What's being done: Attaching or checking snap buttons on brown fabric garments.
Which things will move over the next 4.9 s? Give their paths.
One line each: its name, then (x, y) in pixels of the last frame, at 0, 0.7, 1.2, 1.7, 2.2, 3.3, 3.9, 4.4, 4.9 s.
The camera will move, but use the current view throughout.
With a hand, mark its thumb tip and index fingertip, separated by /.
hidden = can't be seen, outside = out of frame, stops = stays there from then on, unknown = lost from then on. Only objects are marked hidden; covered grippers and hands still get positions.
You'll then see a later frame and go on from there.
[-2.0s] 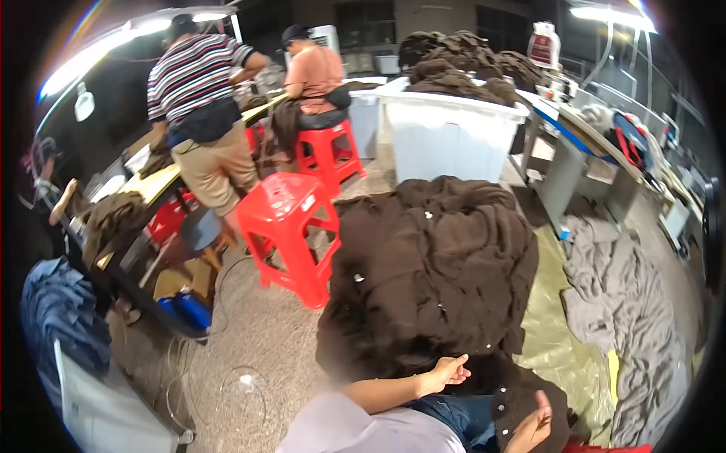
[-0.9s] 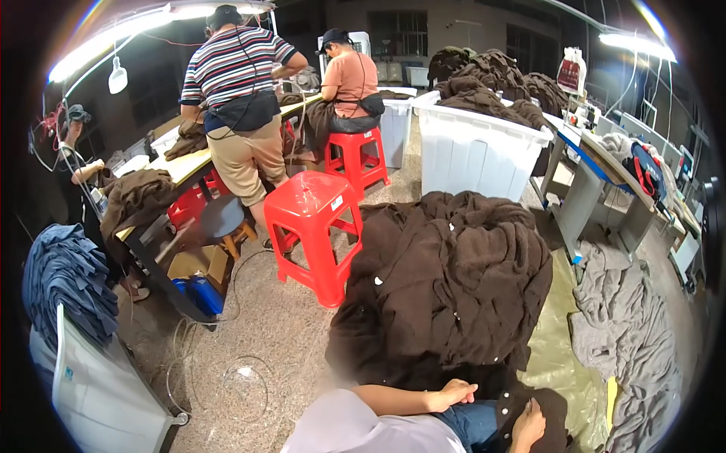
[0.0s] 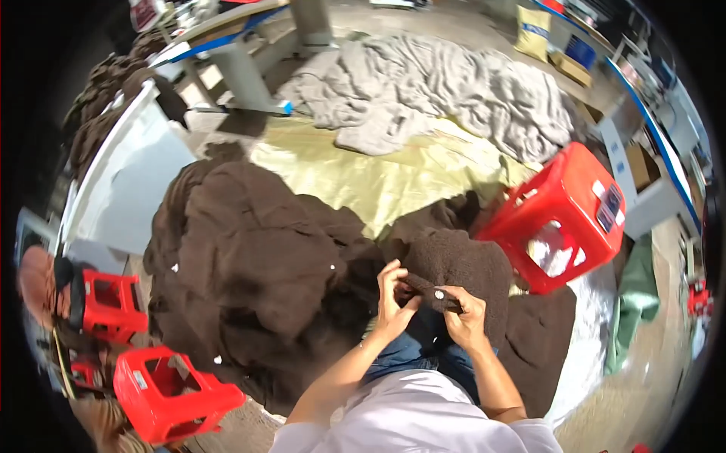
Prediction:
brown knit garment with buttons: (454, 266) (617, 331) (643, 397) (605, 404) (564, 365) stops
brown knit garment with buttons: hidden hidden hidden hidden hidden (219, 246) (218, 226) (183, 267) (418, 233)
small thread snips: hidden hidden hidden outside (430, 439) hidden hidden hidden hidden
left hand: (419, 300)/(413, 275) (474, 209)/(479, 200) (659, 270)/(662, 275) (583, 281)/(590, 294) (501, 303)/(509, 303) (198, 228)/(177, 225) (188, 219)/(182, 211) (182, 294)/(167, 276) (551, 88)/(572, 89)

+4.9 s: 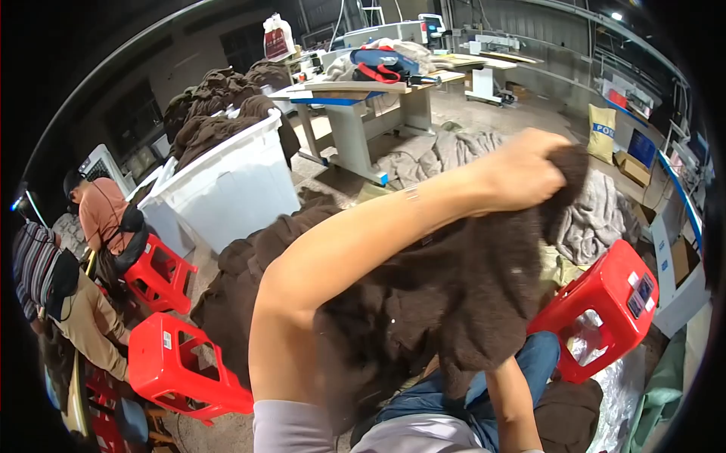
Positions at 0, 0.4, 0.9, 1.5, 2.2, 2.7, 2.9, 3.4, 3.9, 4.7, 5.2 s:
brown knit garment with buttons: (482, 283) (491, 243) (444, 193) (518, 297) (491, 282) (524, 330) (496, 351) stops
small thread snips: hidden hidden hidden hidden hidden hidden hidden (530, 407) (502, 401) (467, 389) (457, 376)
left hand: (554, 176)/(569, 176) (518, 70)/(527, 74) (326, 74)/(348, 73) (510, 310)/(503, 294) (509, 230)/(513, 236) (459, 316)/(462, 318) (451, 345)/(449, 350) (439, 353)/(442, 353) (447, 355)/(448, 353) (446, 359)/(451, 351) (440, 356)/(442, 356)
right hand: (475, 272)/(482, 258) (488, 282)/(490, 277) (549, 265)/(558, 258) (497, 260)/(501, 264) (504, 284)/(522, 271) (595, 360)/(598, 351) (535, 417)/(541, 407) (523, 403)/(526, 397) (498, 396)/(495, 390) (476, 378)/(458, 387) (465, 371)/(449, 381)

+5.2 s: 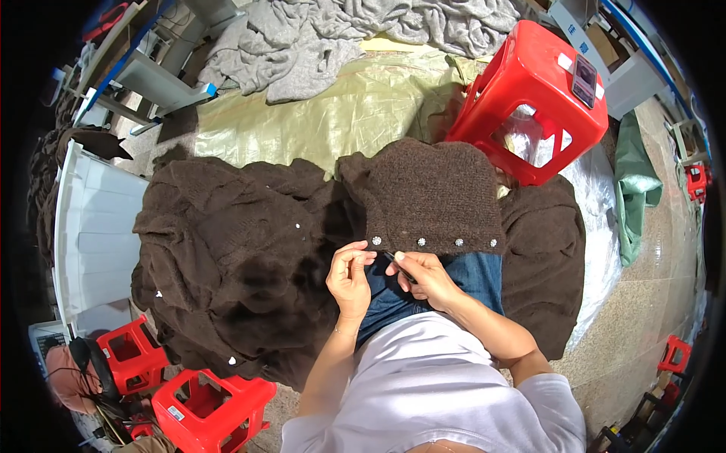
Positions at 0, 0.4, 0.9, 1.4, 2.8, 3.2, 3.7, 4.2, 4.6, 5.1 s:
small thread snips: (396, 263) (385, 257) hidden hidden (464, 246) (460, 248) (423, 262) (433, 257) (435, 257) (421, 259)
left hand: (360, 252)/(363, 251) (364, 256)/(365, 256) (366, 257)/(367, 258) (365, 258)/(366, 260) (419, 248)/(412, 241) (417, 246)/(413, 242) (408, 255)/(407, 255) (413, 252)/(407, 244) (417, 247)/(415, 243) (410, 253)/(408, 253)
right hand: (401, 253)/(391, 273) (385, 248)/(383, 270) (384, 249)/(387, 264) (383, 253)/(386, 269) (471, 247)/(450, 257) (465, 248)/(446, 258) (431, 257)/(423, 281) (441, 251)/(429, 275) (445, 250)/(431, 272) (429, 257)/(424, 275)

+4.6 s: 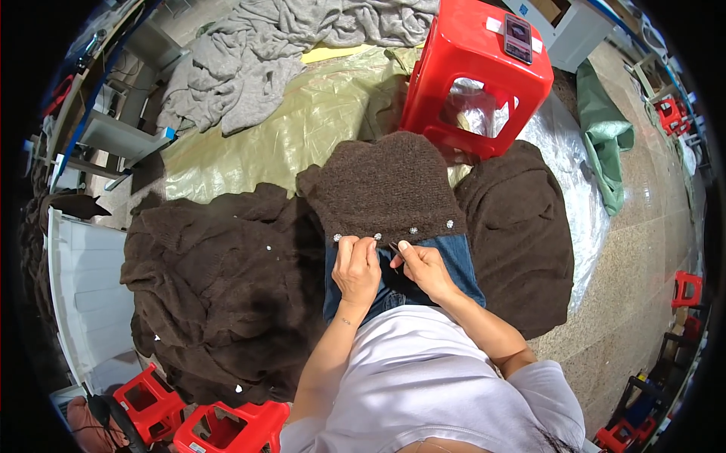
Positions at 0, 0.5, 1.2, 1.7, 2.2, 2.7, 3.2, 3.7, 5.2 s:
small thread snips: (395, 250) (380, 255) (380, 254) hidden hidden hidden hidden (453, 243) (430, 259)
left hand: (374, 244)/(370, 241) (368, 252)/(366, 252) (369, 255)/(368, 255) (365, 259)/(365, 257) (368, 259)/(368, 258) (367, 259)/(368, 257) (360, 257)/(357, 258) (403, 253)/(405, 258) (399, 247)/(409, 255)
right hand: (402, 242)/(395, 266) (386, 252)/(389, 270) (386, 251)/(387, 270) (383, 254)/(387, 272) (384, 252)/(386, 271) (382, 252)/(386, 272) (441, 241)/(423, 263) (438, 240)/(437, 238) (418, 257)/(422, 248)

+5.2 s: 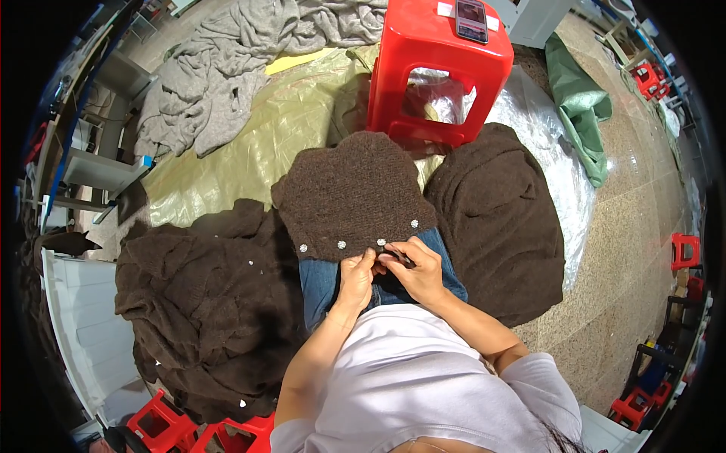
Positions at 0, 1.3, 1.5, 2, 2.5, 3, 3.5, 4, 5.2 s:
brown knit garment with buttons: (352, 196) (353, 196) (353, 196) (350, 194) (350, 195) (350, 194) (351, 194) (349, 195) (436, 169)
small thread snips: (400, 257) (385, 253) (385, 253) (413, 242) (439, 232) (451, 230) (409, 233) (409, 233) (619, 144)
left hand: (370, 248)/(382, 255) (377, 252)/(376, 253) (377, 253)/(376, 253) (384, 246)/(380, 247) (403, 236)/(403, 219) (415, 227)/(416, 223) (398, 221)/(398, 224) (399, 228)/(400, 231) (267, 191)/(274, 175)
right hand: (388, 257)/(392, 247) (390, 250)/(388, 262) (389, 251)/(388, 262) (428, 241)/(416, 255) (429, 233)/(428, 227) (441, 228)/(436, 225) (416, 233)/(409, 257) (415, 233)/(408, 255) (573, 128)/(575, 121)

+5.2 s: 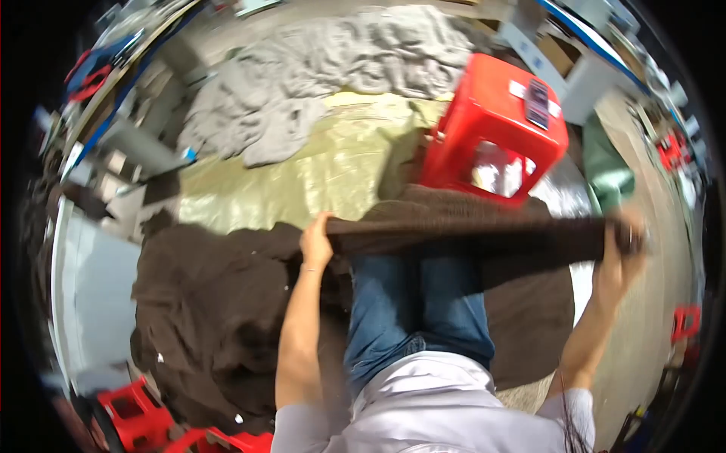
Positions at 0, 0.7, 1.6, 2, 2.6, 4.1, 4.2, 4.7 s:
brown knit garment with buttons: (476, 236) (699, 294) (465, 376) stops
brown knit garment with buttons: hidden hidden hidden hidden (186, 319) (208, 295) (229, 267) (261, 229)
small thread snips: (638, 239) hidden (475, 393) (463, 363) (422, 273) hidden hidden hidden
left hand: (321, 228)/(331, 214) (636, 134)/(643, 139) (471, 256)/(480, 248) (360, 243)/(354, 225) (185, 335)/(177, 347) (298, 239)/(293, 231) (330, 209)/(319, 194) (494, 3)/outside

